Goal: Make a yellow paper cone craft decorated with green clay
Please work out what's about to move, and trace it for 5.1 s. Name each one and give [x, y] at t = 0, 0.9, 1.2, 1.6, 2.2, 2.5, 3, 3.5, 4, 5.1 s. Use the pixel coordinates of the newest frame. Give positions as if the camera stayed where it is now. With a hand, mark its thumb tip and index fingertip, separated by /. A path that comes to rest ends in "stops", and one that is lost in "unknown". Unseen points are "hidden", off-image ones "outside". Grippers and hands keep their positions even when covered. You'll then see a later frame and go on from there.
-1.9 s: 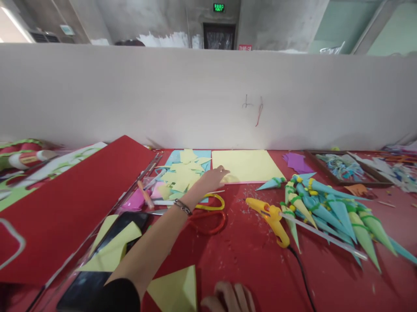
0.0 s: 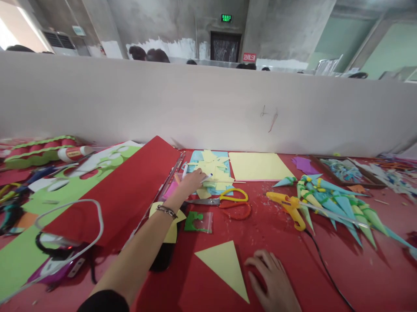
folded yellow paper triangle: [224, 264] [225, 249] [243, 251] [246, 290] [243, 289] [241, 270] [239, 269] [239, 268] [239, 269] [236, 267]
white marker pen: [207, 176] [203, 236] [206, 236] [208, 241] stops
left hand: [207, 183]/[208, 177] [188, 248]/[205, 228] [191, 250]/[206, 232] [230, 288]/[243, 278] [232, 300]/[244, 293] [230, 282]/[230, 282] [227, 269]/[221, 278] [226, 266]/[219, 277] [217, 273]/[228, 265] [212, 278]/[231, 260]
right hand: [254, 272]/[247, 265] [240, 259]/[231, 233] [261, 264]/[249, 260] [251, 284]/[248, 291] [263, 301]/[253, 292] [258, 282]/[261, 298] [252, 265]/[260, 283] [252, 260]/[258, 278] [253, 257]/[256, 275] [248, 297]/[232, 287]

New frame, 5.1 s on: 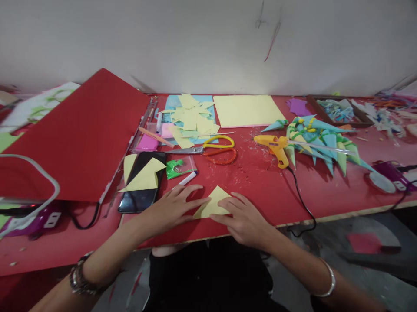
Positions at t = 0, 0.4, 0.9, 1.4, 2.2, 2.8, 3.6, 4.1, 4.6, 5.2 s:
folded yellow paper triangle: [215, 204] [219, 204] [221, 211] [226, 234] [227, 220] [220, 218] [199, 204] [197, 168] [200, 160] [204, 164]
left hand: [193, 214]/[210, 199] [192, 213]/[211, 198] [188, 217]/[211, 205] [221, 239]/[224, 234] [173, 198]/[175, 204] [206, 205]/[199, 215] [182, 201]/[176, 215] [182, 174]/[192, 154] [198, 147]/[206, 147] [196, 152]/[201, 148]
right hand: [225, 222]/[211, 218] [254, 219]/[238, 212] [249, 221]/[239, 205] [232, 240]/[232, 240] [237, 210]/[251, 223] [220, 201]/[222, 208] [213, 200]/[217, 199] [214, 164]/[218, 178] [203, 175]/[204, 152] [216, 164]/[203, 156]

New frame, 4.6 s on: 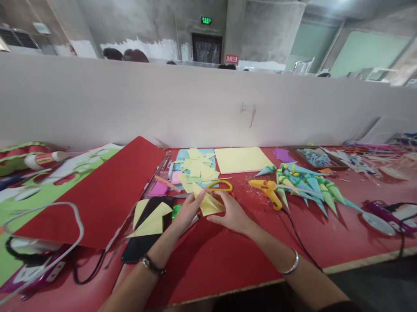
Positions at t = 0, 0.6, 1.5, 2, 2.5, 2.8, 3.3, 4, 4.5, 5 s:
folded yellow paper triangle: [208, 203] [211, 206] [211, 213] [214, 204] [216, 196] [214, 195] [209, 196] [215, 196] [218, 201] [218, 202]
left hand: [206, 192]/[212, 191] [205, 196]/[208, 192] [208, 197]/[209, 192] [213, 209]/[213, 193] [204, 197]/[203, 203] [200, 194]/[197, 203] [210, 201]/[208, 213] [213, 203]/[211, 211] [213, 207]/[210, 213] [215, 214]/[216, 209]
right hand: [210, 217]/[211, 195] [220, 206]/[210, 199] [216, 219]/[213, 205] [223, 199]/[221, 198] [231, 194]/[225, 186] [228, 198]/[223, 196] [222, 199]/[225, 206] [217, 202]/[218, 206] [216, 209]/[214, 207] [215, 210]/[210, 205]

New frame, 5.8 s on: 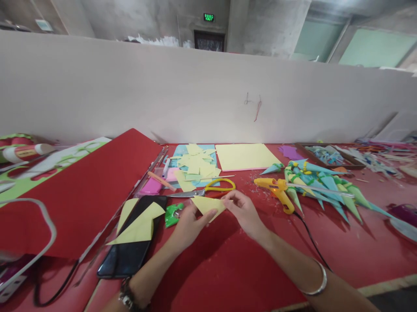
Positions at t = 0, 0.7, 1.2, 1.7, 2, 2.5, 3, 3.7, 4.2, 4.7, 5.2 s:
folded yellow paper triangle: [208, 206] [202, 209] [203, 210] [206, 211] [205, 208] [208, 210] [207, 210] [217, 201] [220, 209] [222, 213] [218, 206]
left hand: [216, 210]/[211, 215] [215, 206]/[211, 211] [214, 207]/[210, 215] [213, 207]/[212, 217] [211, 204]/[204, 218] [210, 203]/[205, 221] [212, 206]/[204, 221] [215, 209]/[209, 225] [215, 209]/[207, 227] [217, 213]/[211, 226] [211, 204]/[214, 210]
right hand: [223, 199]/[226, 203] [219, 207]/[211, 203] [219, 206]/[226, 210] [216, 209]/[215, 213] [217, 208]/[219, 219] [213, 218]/[216, 221] [215, 212]/[219, 223] [220, 205]/[220, 211] [221, 204]/[219, 211] [219, 207]/[225, 222] [223, 203]/[221, 205]

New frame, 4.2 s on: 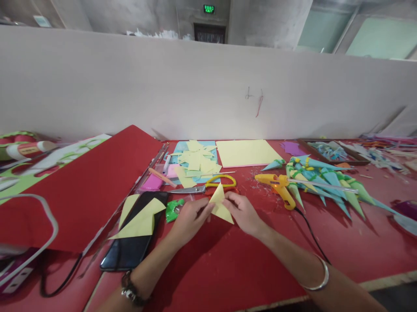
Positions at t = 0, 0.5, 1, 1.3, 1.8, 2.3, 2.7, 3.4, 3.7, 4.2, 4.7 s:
left hand: [215, 204]/[207, 222] [218, 208]/[211, 221] [211, 200]/[214, 206] [212, 202]/[214, 199] [211, 201]/[215, 198] [210, 199]/[218, 196] [210, 199]/[212, 202] [217, 205]/[216, 214] [214, 202]/[210, 217] [218, 207]/[213, 219] [218, 206]/[213, 218]
right hand: [221, 200]/[219, 206] [219, 203]/[226, 218] [223, 198]/[221, 201] [223, 201]/[219, 199] [226, 199]/[218, 199] [223, 201]/[218, 198] [224, 198]/[225, 201] [222, 200]/[226, 194] [220, 201]/[224, 209] [219, 205]/[228, 214] [219, 204]/[228, 214]

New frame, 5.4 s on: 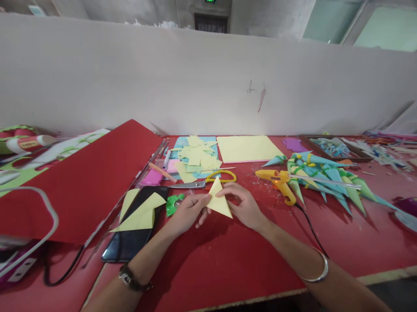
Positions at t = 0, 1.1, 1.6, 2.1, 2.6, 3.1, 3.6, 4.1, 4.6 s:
left hand: [211, 194]/[209, 214] [219, 206]/[215, 221] [217, 202]/[213, 213] [216, 200]/[215, 209] [214, 198]/[210, 208] [210, 194]/[210, 197] [213, 194]/[213, 199] [211, 195]/[206, 211] [215, 199]/[209, 218]
right hand: [220, 202]/[215, 199] [219, 201]/[222, 193] [217, 202]/[222, 210] [216, 203]/[223, 210] [214, 206]/[224, 213] [214, 208]/[223, 215] [217, 199]/[217, 213] [219, 197]/[219, 209] [219, 202]/[223, 209]

